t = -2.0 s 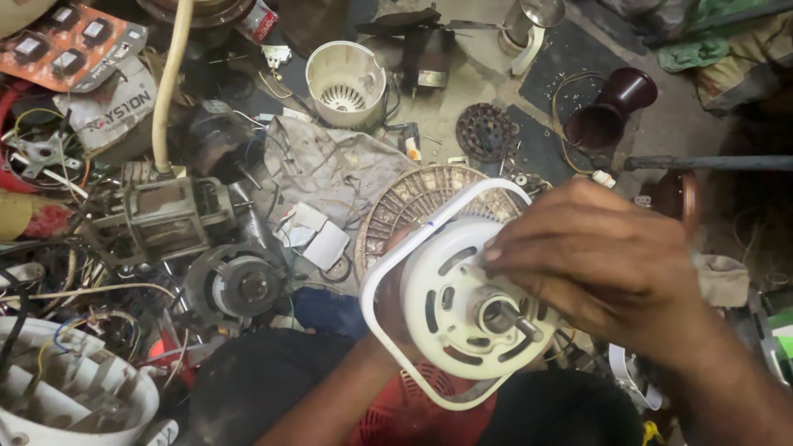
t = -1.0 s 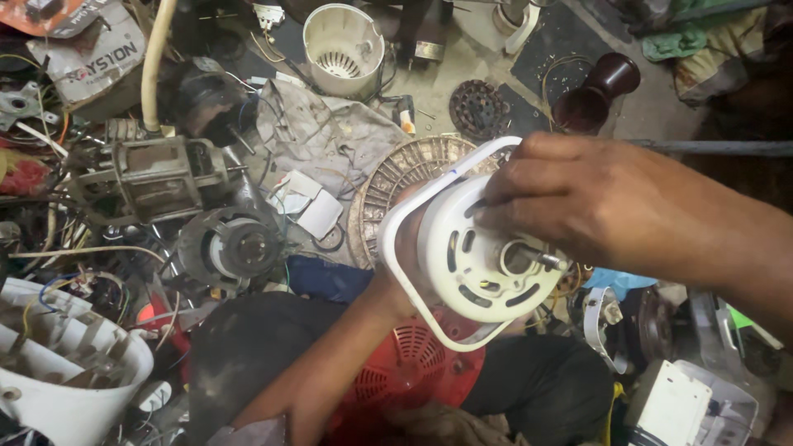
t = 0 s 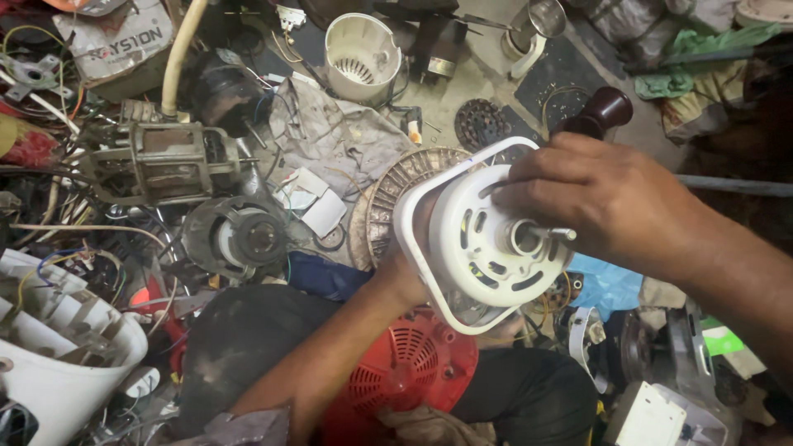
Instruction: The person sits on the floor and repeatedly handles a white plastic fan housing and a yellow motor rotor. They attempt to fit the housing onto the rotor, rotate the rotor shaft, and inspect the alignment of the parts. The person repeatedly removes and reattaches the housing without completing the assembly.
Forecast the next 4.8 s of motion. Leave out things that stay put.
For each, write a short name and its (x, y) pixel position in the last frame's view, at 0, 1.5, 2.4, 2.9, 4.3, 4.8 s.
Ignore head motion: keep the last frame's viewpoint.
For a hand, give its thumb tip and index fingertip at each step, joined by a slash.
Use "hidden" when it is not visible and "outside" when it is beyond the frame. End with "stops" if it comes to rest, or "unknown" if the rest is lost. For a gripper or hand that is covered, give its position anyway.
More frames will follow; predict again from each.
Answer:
fan body with yellow motor and white square frame: (477, 235) (474, 215) (465, 235) (469, 238) (466, 245) (485, 251)
white round slotted motor cover: (503, 235) (515, 223) (501, 241) (501, 239) (499, 246) (513, 255)
left hand: (475, 265)/(458, 202) (483, 269)/(480, 183) (460, 279)/(452, 177) (467, 266)/(457, 176) (467, 261)/(475, 195) (465, 263)/(479, 189)
right hand: (526, 224)/(499, 200) (539, 214)/(539, 199) (535, 225)/(535, 197) (528, 232)/(524, 201) (509, 216)/(513, 178) (523, 224)/(516, 189)

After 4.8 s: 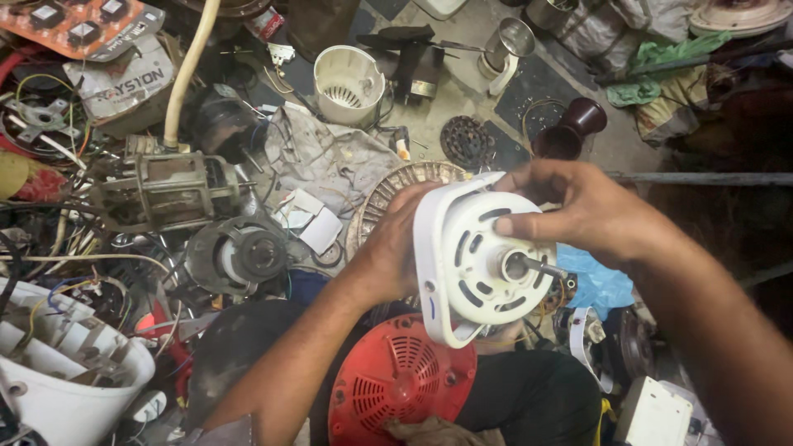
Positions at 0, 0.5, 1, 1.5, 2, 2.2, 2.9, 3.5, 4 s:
fan body with yellow motor and white square frame: (471, 258) (456, 254) (464, 259) (462, 251) (465, 253) (458, 251) (440, 243) (443, 240) (421, 248)
white round slotted motor cover: (498, 259) (484, 255) (495, 260) (488, 250) (487, 252) (479, 251) (463, 243) (457, 244) (436, 250)
small metal screw: hidden hidden hidden (522, 215) (501, 220) (564, 191) hidden hidden hidden
left hand: (453, 270)/(459, 198) (456, 274)/(456, 201) (453, 270)/(460, 200) (448, 267)/(452, 196) (451, 267)/(452, 196) (448, 261)/(440, 191) (441, 267)/(424, 193) stops
right hand: (503, 228)/(496, 195) (495, 231)/(485, 193) (504, 236)/(511, 195) (498, 231)/(512, 198) (507, 234)/(511, 222) (582, 207)/(592, 196) (448, 296)/(541, 190) (565, 292)/(572, 277) (447, 335)/(510, 267)

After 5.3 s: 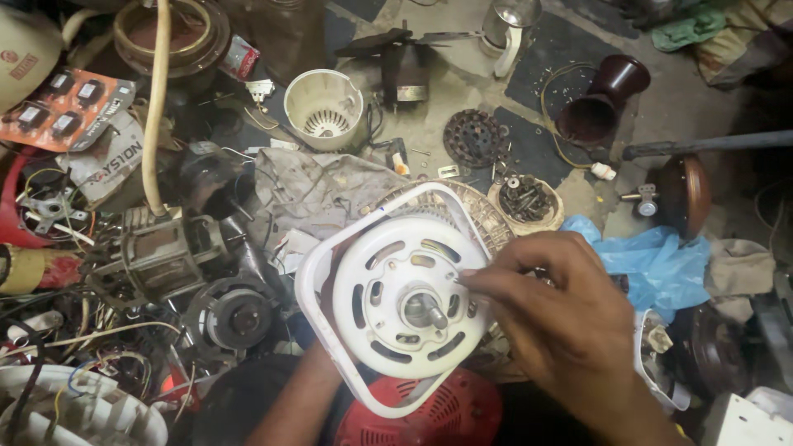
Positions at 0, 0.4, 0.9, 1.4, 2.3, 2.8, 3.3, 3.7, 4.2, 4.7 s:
fan body with yellow motor and white square frame: (394, 297) (411, 280) (410, 277) (414, 279) (419, 273) (394, 261) (364, 236) (375, 246) (363, 193) (346, 182)
white round slotted motor cover: (411, 300) (425, 281) (425, 278) (424, 292) (517, 379) (551, 411) outside stops
white power strip wrapped in black cord: (751, 426) (751, 426) (751, 426) (751, 426) (751, 426) (751, 426) (751, 426) (751, 426) (751, 426) outside
small metal screw: (454, 276) (461, 255) (463, 260) hidden hidden hidden hidden hidden hidden hidden
left hand: (441, 295)/(414, 220) (434, 295)/(404, 222) (426, 294)/(395, 223) (422, 294)/(392, 226) (449, 314)/(382, 228) (433, 305)/(373, 217) (413, 287)/(351, 224) (422, 287)/(347, 224) (400, 237)/(332, 182) (360, 231)/(313, 195)
right hand: (482, 299)/(472, 272) (482, 275)/(474, 253) (491, 280)/(482, 258) (446, 326)/(464, 262) unknown

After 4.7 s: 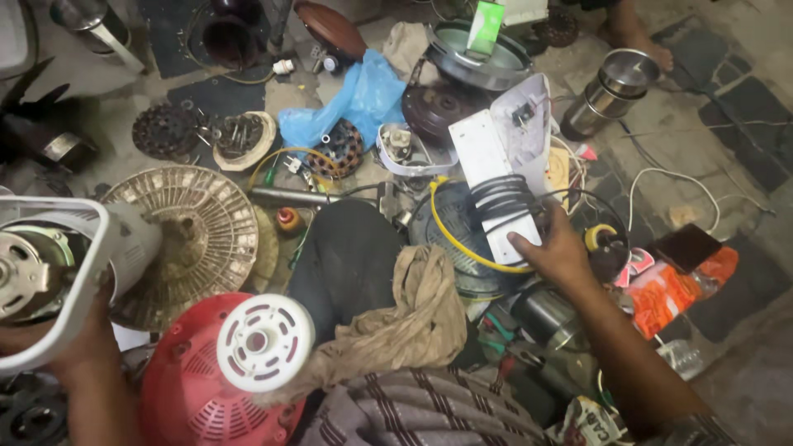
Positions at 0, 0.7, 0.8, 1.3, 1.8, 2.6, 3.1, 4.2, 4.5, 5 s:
fan body with yellow motor and white square frame: (35, 275) (79, 242) (82, 237) (78, 263) (93, 245) (101, 226) (106, 215) (84, 244) (76, 242) (85, 244)
white power strip wrapped in black cord: (496, 192) (492, 179) (496, 163) (567, 129) (607, 150) (650, 174) (624, 167) stops
black round vented plate with yellow strap: (461, 242) (461, 242) (461, 242) (485, 249) (571, 162) (579, 144) (563, 146) stops
left hand: (107, 296)/(7, 310) (88, 276)/(86, 278) (82, 269)/(83, 253) (88, 299)/(81, 301) (100, 274)/(92, 267) unknown
right hand: (510, 239)/(545, 201) (506, 213)/(531, 184) (519, 203)/(543, 176) (584, 154)/(609, 127) (708, 136)/(727, 119) (675, 174)/(669, 168) (532, 180)/(531, 167) (485, 211)/(480, 204) (444, 222)/(441, 216) (440, 229)/(431, 226)

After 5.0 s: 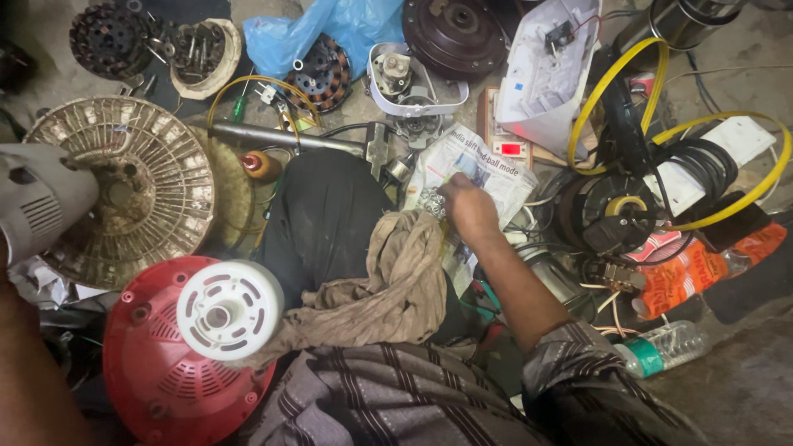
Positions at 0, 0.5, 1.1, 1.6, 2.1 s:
fan body with yellow motor and white square frame: (27, 198) (22, 196) (18, 197) (25, 194) (8, 197)
right hand: (449, 198)/(439, 193) (447, 202)/(446, 194) (459, 208)/(463, 203) (441, 201)/(439, 198) (444, 184)/(446, 178)

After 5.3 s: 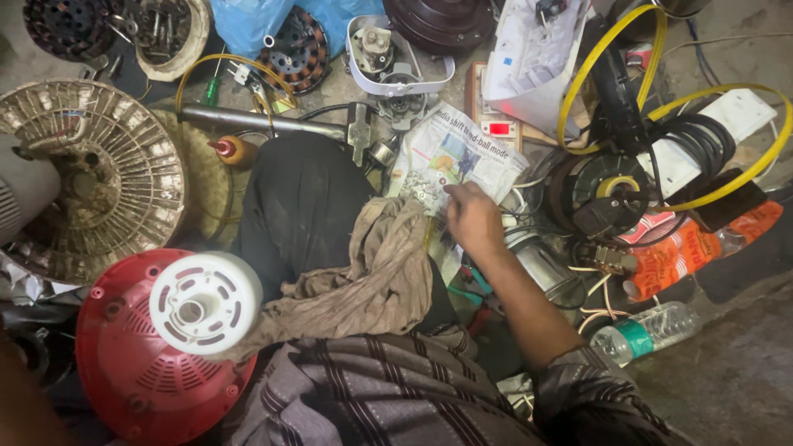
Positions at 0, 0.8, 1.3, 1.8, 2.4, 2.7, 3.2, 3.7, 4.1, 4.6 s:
fan body with yellow motor and white square frame: hidden hidden (13, 254) (6, 298) outside outside outside outside outside outside
white round slotted motor cover: (200, 320) (200, 320) (200, 320) (200, 320) (200, 320) (200, 320) (199, 269) outside outside (128, 109)
right hand: (454, 200)/(446, 188) (451, 184)/(451, 173) (415, 245)/(424, 233) (45, 295)/(43, 271) (192, 232)/(190, 215) (209, 292)/(194, 268) (102, 343)/(51, 305) outside outside (79, 178)/outside

